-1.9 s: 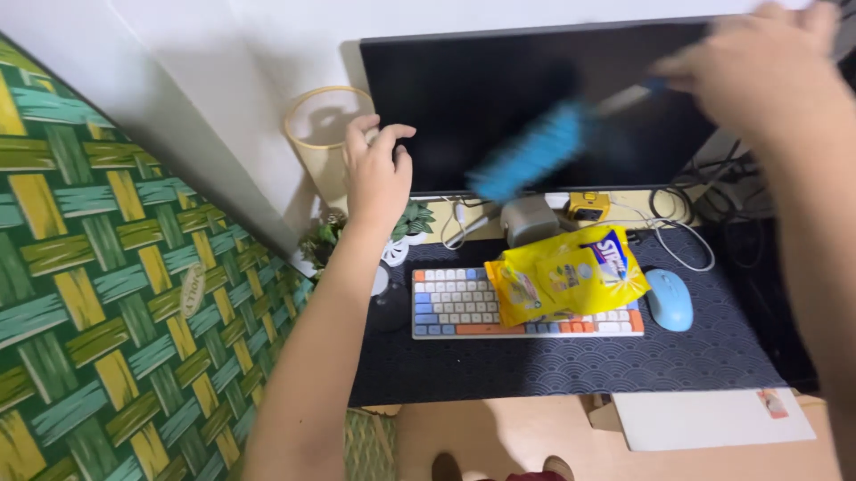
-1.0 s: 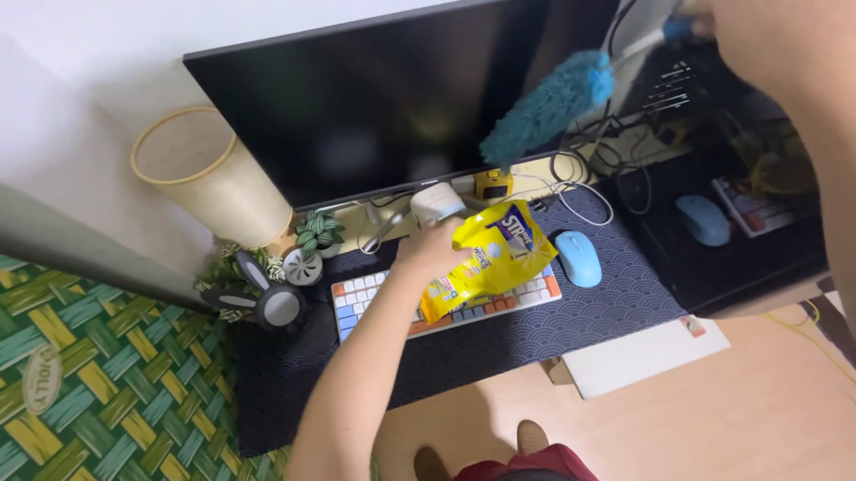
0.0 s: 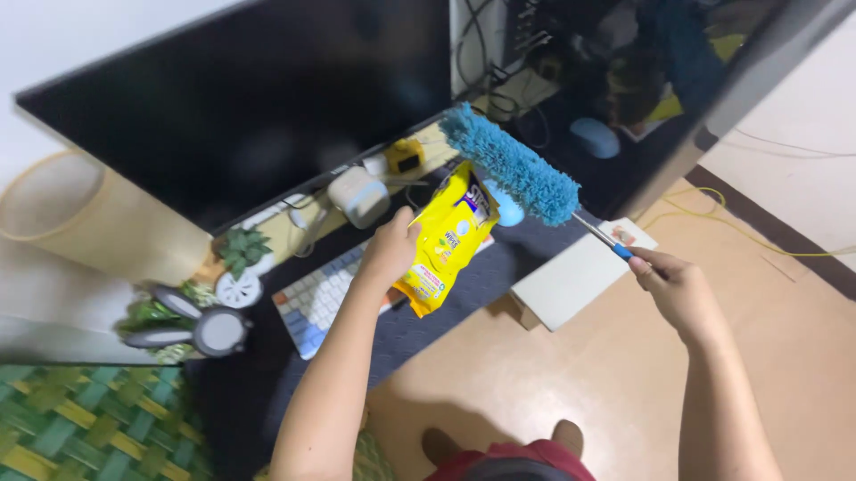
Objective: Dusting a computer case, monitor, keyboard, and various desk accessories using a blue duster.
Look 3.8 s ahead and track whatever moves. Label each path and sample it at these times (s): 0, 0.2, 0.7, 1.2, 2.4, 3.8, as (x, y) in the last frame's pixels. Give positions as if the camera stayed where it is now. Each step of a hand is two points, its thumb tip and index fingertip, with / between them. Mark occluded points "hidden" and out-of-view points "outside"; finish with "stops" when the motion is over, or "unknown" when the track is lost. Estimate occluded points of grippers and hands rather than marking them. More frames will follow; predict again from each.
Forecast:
blue fluffy duster: (522, 171) (549, 198) (686, 321) (681, 275) (598, 194) (605, 212)
yellow pack of wipes: (448, 240) (505, 263) (588, 306) (600, 268) (564, 283) (564, 283)
light blue computer mouse: (507, 208) (507, 208) (507, 208) (507, 208) (517, 194) (530, 141)
left hand: (416, 226)/(408, 228) (474, 229)/(467, 228) (569, 286)/(560, 287) (578, 270)/(573, 270) (512, 194)/(524, 179) (523, 165)/(512, 130)
right hand: (635, 264)/(631, 257) (692, 274)/(682, 269) (842, 385)/(825, 388) (766, 358)/(753, 363) (675, 288)/(667, 269) (708, 305)/(698, 292)

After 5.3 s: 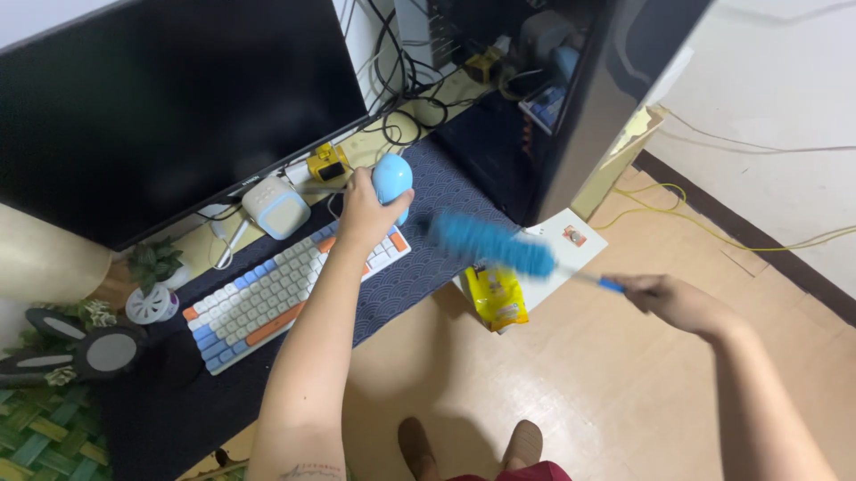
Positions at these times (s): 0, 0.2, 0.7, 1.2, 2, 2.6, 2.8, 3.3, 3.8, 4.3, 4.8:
blue fluffy duster: (502, 247) (498, 257) (457, 236) (463, 212) (434, 230) (511, 190) (533, 174) (549, 142) (451, 171) (416, 211) (410, 241)
light blue computer mouse: (392, 180) (402, 182) (421, 244) (421, 248) (408, 254) outside outside outside outside hidden hidden
left hand: (412, 195)/(376, 174) (421, 191)/(387, 175) (401, 222)/(430, 220) (403, 242)/(431, 237) (435, 258)/(382, 233) outside outside outside (396, 171)/(401, 158) (270, 282)/(276, 270) (293, 238)/(254, 208)
right hand: (625, 302)/(601, 288) (621, 307)/(602, 291) (566, 326)/(558, 302) (561, 314)/(551, 287) (566, 308)/(550, 280) (603, 287)/(591, 263) (632, 279)/(616, 253) (685, 227)/(669, 201) (577, 230)/(561, 206) (517, 256)/(511, 238) (514, 308)/(514, 291)

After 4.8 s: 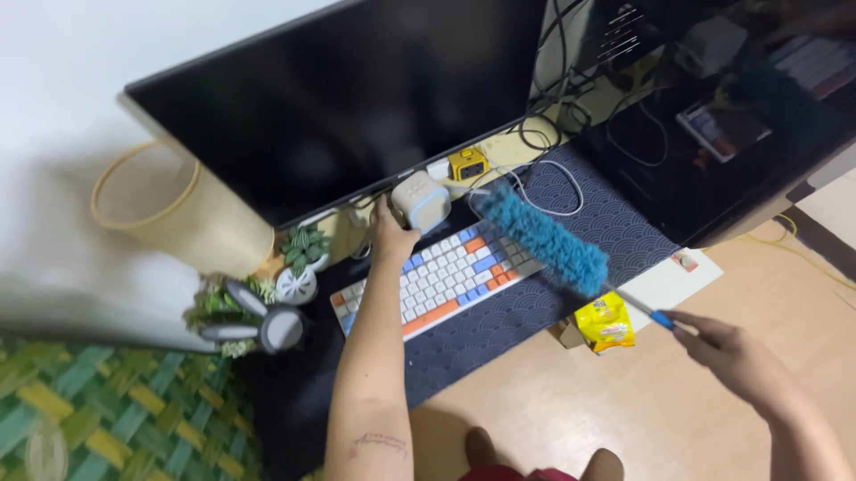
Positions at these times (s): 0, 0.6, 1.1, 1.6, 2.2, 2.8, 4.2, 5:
blue fluffy duster: (551, 246) (583, 231) (670, 270) outside outside outside (826, 332) (614, 266)
small white and blue cube speaker: (420, 202) (457, 199) (638, 285) (855, 383) outside outside (779, 304) (452, 230)
left hand: (420, 227)/(385, 192) (458, 227)/(430, 188) (618, 306)/(599, 250) (792, 391)/(777, 328) outside (796, 325)/(794, 336) (725, 301)/(698, 277) (445, 250)/(411, 218)
right hand: (682, 338)/(677, 317) (673, 362)/(665, 338) (779, 432)/(771, 407) outside outside outside outside (710, 386)/(705, 366)

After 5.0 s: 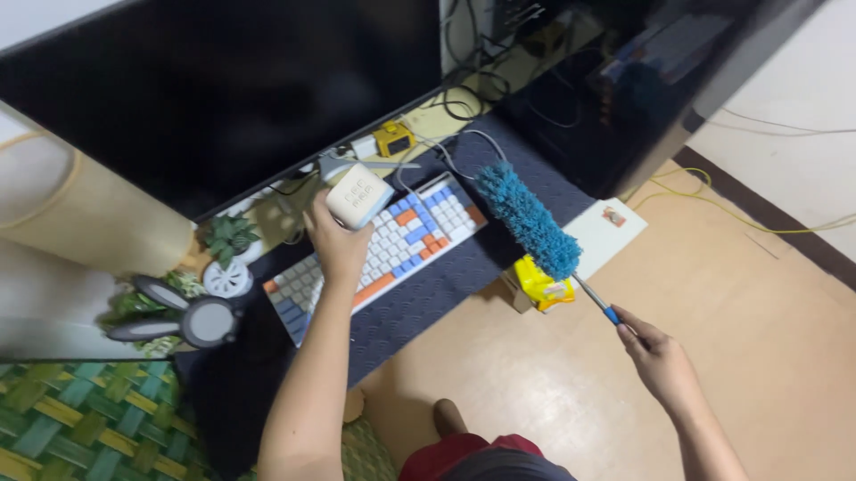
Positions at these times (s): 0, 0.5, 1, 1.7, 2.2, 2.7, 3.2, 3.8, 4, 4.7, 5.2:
blue fluffy duster: (535, 227) (537, 219) (496, 197) (548, 204) (563, 199) (476, 243) (425, 248) (424, 222) (376, 351) (356, 356) (439, 300)
small white and blue cube speaker: (358, 196) (321, 183) (334, 190) stops
white, blue and orange keyboard: (377, 257) (377, 257) (377, 257) (370, 257) (395, 239) (354, 210) (355, 209) (354, 210) (360, 222) (357, 226) (378, 249)
left hand: (368, 222)/(329, 191) (343, 206)/(299, 182) (307, 258)/(282, 239) (263, 283)/(276, 281) (279, 258)/(298, 245) (207, 247)/(221, 227) (199, 258)/(211, 231) (197, 273)/(209, 249) (211, 279)/(220, 257) (206, 265)/(219, 245) (247, 254)/(254, 236)
right hand: (621, 330)/(619, 313) (610, 323)/(613, 306) (573, 292)/(572, 275) (611, 303)/(610, 281) (618, 301)/(616, 276) (568, 316)/(550, 294) (532, 290)/(516, 271) (497, 279)/(486, 269) (486, 324)/(468, 317) (468, 356)/(449, 347) (556, 337)/(552, 330)

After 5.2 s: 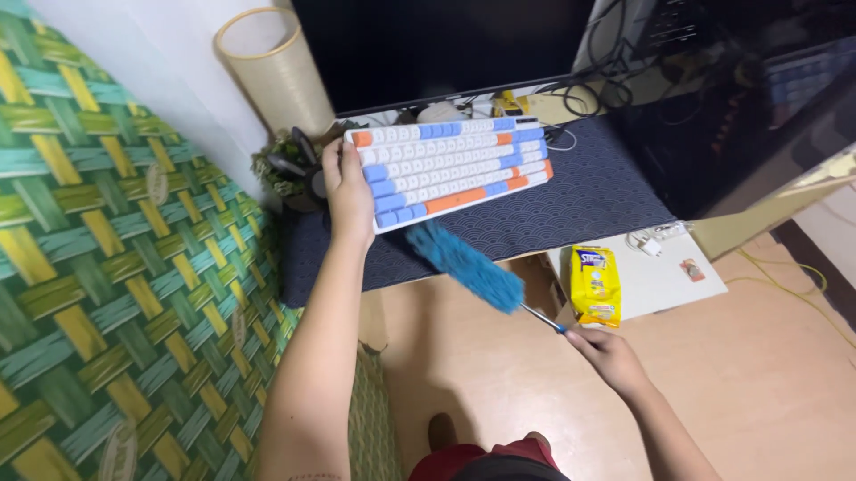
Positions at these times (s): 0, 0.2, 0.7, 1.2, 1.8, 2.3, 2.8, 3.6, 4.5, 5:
blue fluffy duster: (473, 270) (523, 283) (446, 209) (444, 205) (540, 202) (552, 204) (568, 204) (564, 198) (519, 224) (504, 213)
white, blue and orange keyboard: (449, 170) (451, 182) (459, 201) (458, 207) (478, 211) (474, 212) (446, 212) (436, 221) stops
left hand: (346, 145)/(354, 137) (359, 151)/(366, 143) (383, 178)/(384, 169) (385, 194)/(388, 177) (383, 201)/(392, 184) (384, 201)/(392, 184) (356, 201)/(366, 184) (344, 219)/(357, 202) (346, 217)/(355, 212) (348, 220)/(354, 211)
right hand: (571, 339)/(569, 334) (608, 360)/(607, 365) (503, 349)/(505, 352) (502, 333)/(507, 337) (553, 330)/(561, 329) (564, 326)/(569, 328) (563, 320)/(566, 326) (602, 292)/(606, 300) (544, 337)/(550, 337) (542, 333)/(548, 337)

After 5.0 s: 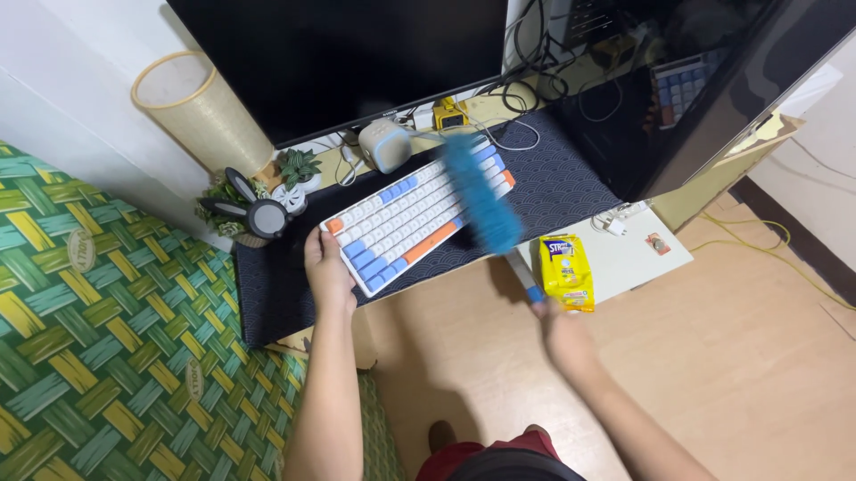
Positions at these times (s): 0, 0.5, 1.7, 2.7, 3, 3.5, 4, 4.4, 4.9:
blue fluffy duster: (480, 198) (438, 227) (493, 203) (518, 234) (501, 218) (479, 203) (461, 209) (518, 178) (549, 165)
white, blue and orange keyboard: (417, 215) (421, 217) (419, 212) (417, 202) (414, 209) (430, 219) (413, 234) (425, 231) (412, 233)
left hand: (325, 232)/(330, 221) (327, 232)/(334, 223) (326, 215)/(338, 216) (327, 201)/(336, 204) (323, 214)/(335, 211) (346, 245)/(380, 222) (320, 273)/(346, 250) (319, 268)/(348, 246) (294, 255)/(322, 236)
right hand: (536, 310)/(543, 313) (517, 320)/(523, 318) (533, 321)/(540, 319) (538, 339)/(539, 345) (514, 320)/(511, 331) (496, 312)/(486, 326) (502, 319)/(510, 317) (527, 289)/(535, 279) (550, 284)/(556, 283)

